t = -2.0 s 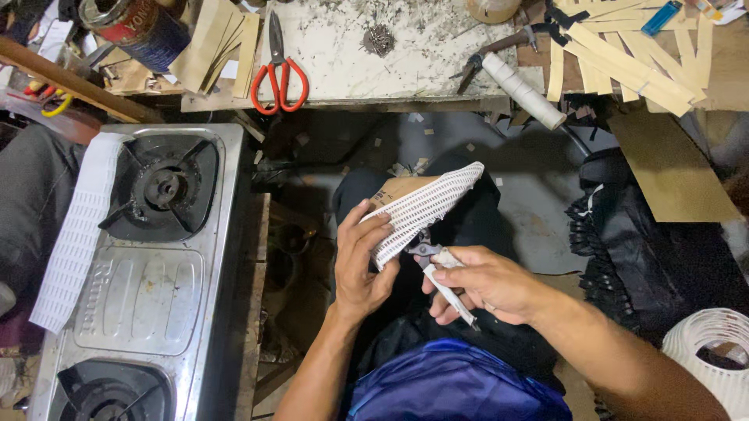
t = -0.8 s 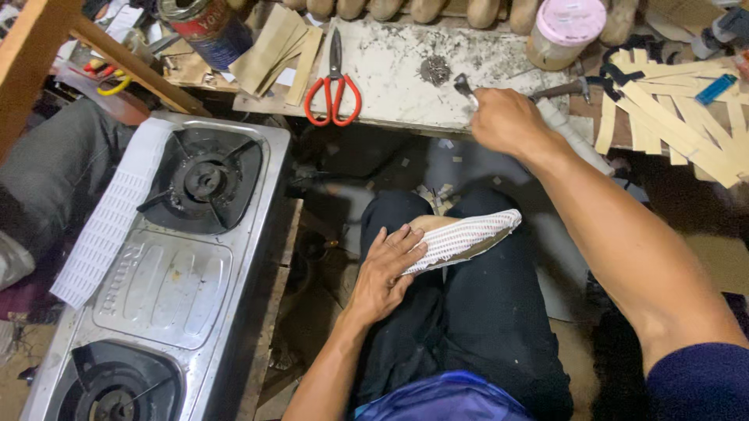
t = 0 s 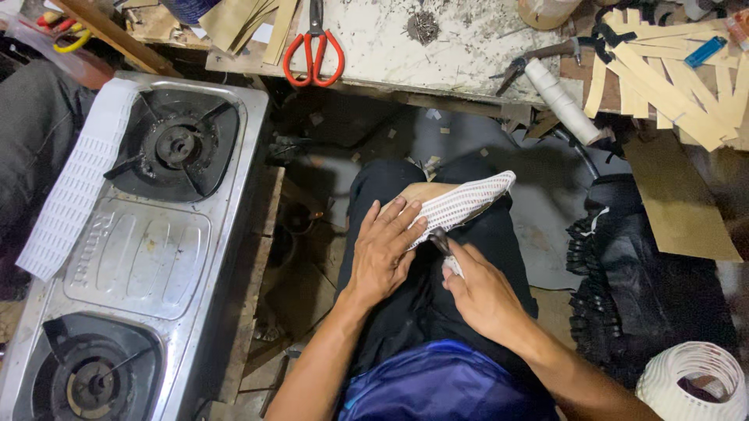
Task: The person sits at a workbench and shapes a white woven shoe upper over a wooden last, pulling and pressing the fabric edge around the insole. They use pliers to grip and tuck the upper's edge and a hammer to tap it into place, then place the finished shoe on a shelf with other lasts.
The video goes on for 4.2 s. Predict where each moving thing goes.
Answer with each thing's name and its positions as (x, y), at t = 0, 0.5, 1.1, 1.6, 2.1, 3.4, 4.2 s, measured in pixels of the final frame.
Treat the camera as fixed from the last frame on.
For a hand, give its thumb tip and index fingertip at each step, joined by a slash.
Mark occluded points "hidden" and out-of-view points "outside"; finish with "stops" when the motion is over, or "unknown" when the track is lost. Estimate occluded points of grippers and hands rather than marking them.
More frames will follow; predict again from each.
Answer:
white woven shoe on wooden last: (451, 206) (454, 205) (457, 201) (461, 196) (460, 194) (448, 196) (444, 266)
pliers with white-wrapped handles: (447, 255) (437, 254) (469, 243) (478, 233) (464, 225) (429, 231) (482, 269)
left hand: (411, 250)/(425, 219) (420, 241)/(427, 205) (420, 236)/(435, 200) (423, 222)/(437, 185) (418, 219)/(434, 180) (386, 220)/(396, 190) (446, 237)/(451, 195)
right hand: (452, 273)/(444, 243) (447, 272)/(446, 245) (468, 260)/(464, 238) (473, 243)/(476, 222) (464, 238)/(470, 229) (432, 243)/(440, 240) (481, 273)/(470, 279)

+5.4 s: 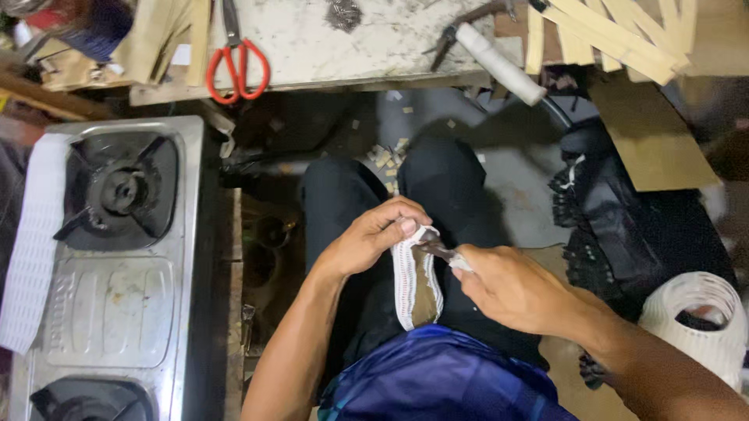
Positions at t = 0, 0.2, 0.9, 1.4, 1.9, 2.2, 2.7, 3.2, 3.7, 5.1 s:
white woven shoe on wooden last: (417, 278) (416, 278) (408, 274) (416, 268) (422, 265) (423, 266) (417, 266) (424, 267) (420, 263) (423, 270)
pliers with white-wrapped handles: (451, 257) (443, 257) (488, 278) (442, 253) (444, 228) (445, 224) (433, 242) (454, 231) (454, 246) (448, 242)
left hand: (413, 225)/(425, 225) (414, 227)/(419, 226) (393, 210)/(403, 214) (417, 248)/(406, 187) (424, 245)/(420, 181) (429, 243)/(418, 179) (417, 247)/(420, 189) (432, 242)/(432, 189) (428, 228)/(425, 185) (421, 232)/(429, 203)
right hand: (456, 270)/(463, 270) (457, 270)/(456, 267) (469, 284)/(466, 264) (444, 263)/(432, 252) (477, 252)/(443, 214) (475, 250)/(450, 213) (476, 266)/(437, 224) (481, 255)/(455, 212) (465, 265)/(451, 221) (458, 267)/(455, 226)

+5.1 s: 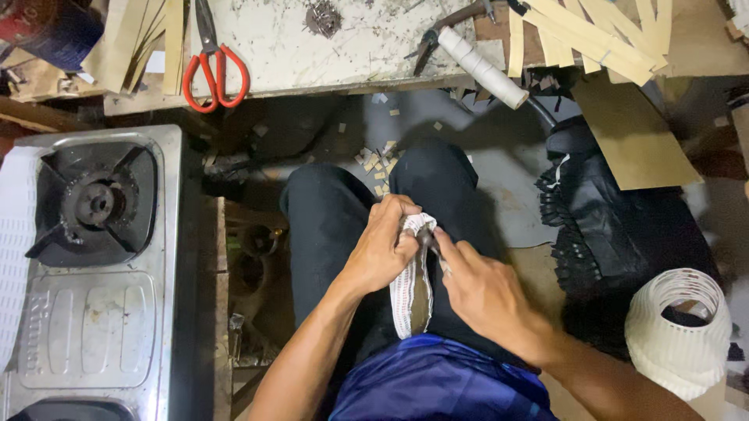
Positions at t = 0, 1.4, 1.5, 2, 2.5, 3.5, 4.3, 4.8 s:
white woven shoe on wooden last: (411, 278) (397, 276) (398, 277) (357, 257) (355, 238) stops
pliers with white-wrapped handles: (435, 249) (436, 298) (409, 254) (385, 262) (389, 271) (387, 268) (379, 306) (368, 286)
left hand: (408, 240)/(415, 210) (367, 206)/(389, 212) (367, 207)/(389, 212) (315, 227)/(334, 215) (344, 256)/(340, 232) (341, 271)/(341, 248) stops
right hand: (446, 273)/(441, 232) (415, 281)/(424, 266) (414, 271)/(424, 261) (390, 275)/(392, 270) (403, 277)/(383, 266) (414, 287)/(383, 249) (389, 303)/(372, 304) (383, 300)/(367, 265)

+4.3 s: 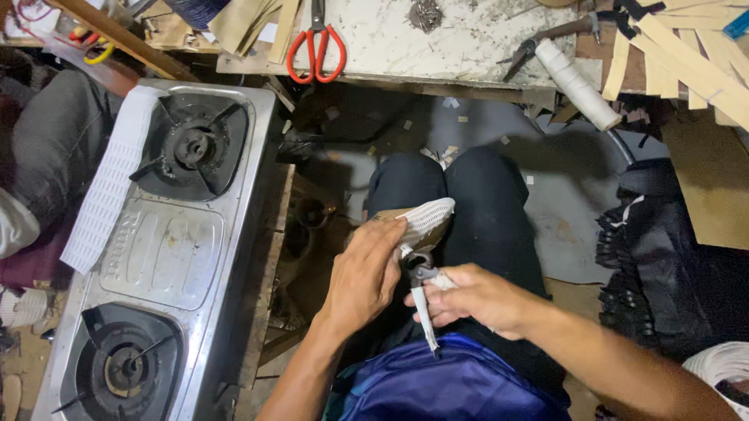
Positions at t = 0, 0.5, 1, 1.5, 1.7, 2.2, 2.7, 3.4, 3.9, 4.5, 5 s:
white woven shoe on wooden last: (414, 227) (416, 223) (416, 226) (413, 217) (426, 203) (431, 193) (431, 192) (434, 190) (432, 193) (424, 206) (434, 201)
pliers with white-wrapped handles: (425, 290) (420, 269) (421, 279) (465, 324) (475, 334) (486, 324) stops
hammer with white-wrapped handle: (571, 78) (571, 78) (571, 78) (571, 78) (571, 78) (571, 78) (557, 74) (538, 295) (445, 261) (471, 242) (430, 230)
left hand: (393, 255)/(402, 223) (393, 251)/(403, 221) (390, 261)/(405, 230) (351, 223)/(363, 206) (381, 223)/(383, 192) (398, 231)/(394, 195) (398, 230)/(393, 198) (400, 229)/(382, 183) (400, 233)/(382, 187) (391, 231)/(381, 191) (399, 233)/(388, 188)
right hand: (433, 291)/(414, 289) (428, 287)/(419, 251) (416, 294)/(410, 278) (463, 333)/(457, 305) (472, 325)/(472, 292) (504, 215)/(509, 190) (554, 86)/(562, 59) (460, 273)/(456, 248) (426, 275)/(426, 231) (455, 270)/(457, 246) (430, 262)/(433, 230)

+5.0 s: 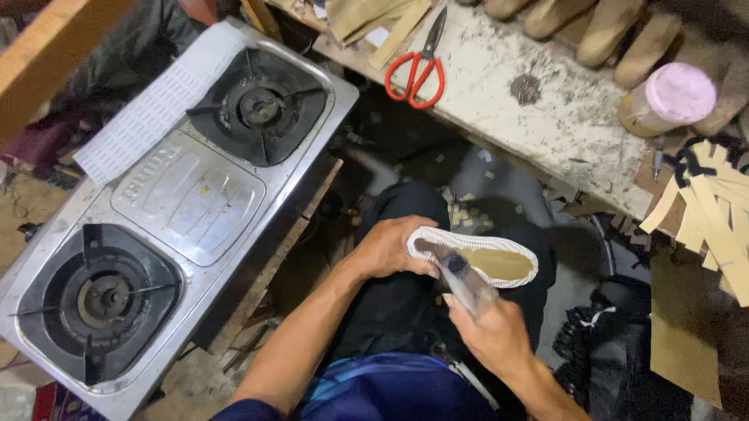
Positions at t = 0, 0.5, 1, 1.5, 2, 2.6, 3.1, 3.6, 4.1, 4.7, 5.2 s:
white woven shoe on wooden last: (474, 257) (473, 255) (472, 257) (482, 256) (487, 262) (486, 255) (489, 258) (485, 262) (487, 261) (481, 264) (476, 284)
hammer with white-wrapped handle: (466, 284) (504, 322) (644, 418) (522, 303) (638, 401) (549, 307) (525, 319) (557, 344) (590, 337) (568, 312) (621, 231)
left hand: (431, 272)/(434, 226) (430, 269)/(433, 225) (431, 271)/(434, 229) (458, 251)/(475, 229) (459, 256)/(482, 230) (463, 248)/(483, 224) (464, 248)/(482, 226) (461, 253)/(482, 229) (462, 253)/(485, 227) (460, 256)/(482, 230) (459, 283)/(459, 239)
right hand: (456, 313)/(467, 285) (473, 324)/(478, 299) (593, 383)/(589, 360) (504, 314)/(512, 303) (579, 370)/(616, 359) (537, 332)/(556, 312) (513, 344)/(525, 335) (530, 325)/(540, 314) (577, 355)/(591, 342) (545, 328)/(544, 333) (606, 253)/(641, 233)

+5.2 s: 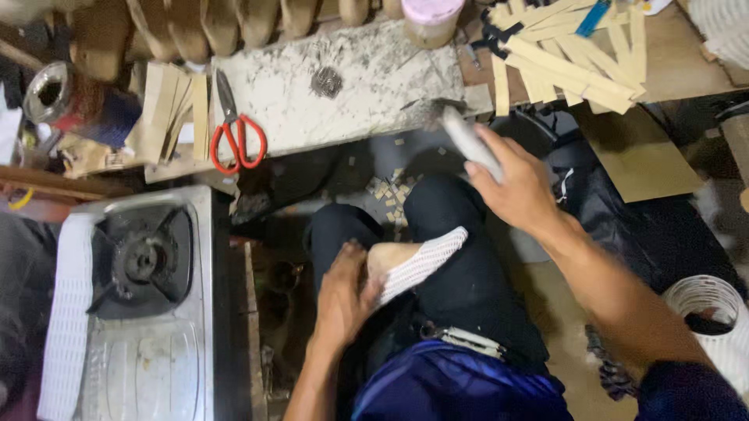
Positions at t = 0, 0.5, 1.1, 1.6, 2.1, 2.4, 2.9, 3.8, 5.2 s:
white woven shoe on wooden last: (410, 264) (437, 284) (456, 273) (454, 273) (457, 270) (461, 263) (460, 262) (460, 262) (399, 283)
hammer with white-wrapped handle: (470, 141) (423, 90) (436, 98) stops
white strap with black buckle piece: hidden hidden (557, 61) (551, 57) (552, 46) (545, 51) (482, 191) (454, 265) (403, 306)
left hand: (384, 281)/(359, 247) (425, 329)/(410, 275) (467, 332)/(429, 260) (465, 331)/(428, 262) (462, 327)/(433, 261) (449, 282)/(436, 246) (455, 250)/(450, 228) (421, 272)/(428, 274) (384, 295)/(396, 290)
right hand: (470, 170)/(482, 133) (437, 122)/(435, 94) (575, 89)/(572, 74) (559, 88)/(565, 74) (575, 70)/(576, 65) (576, 70)/(583, 60) (482, 204)/(486, 183) (519, 266)/(511, 272) (442, 307)/(438, 312)

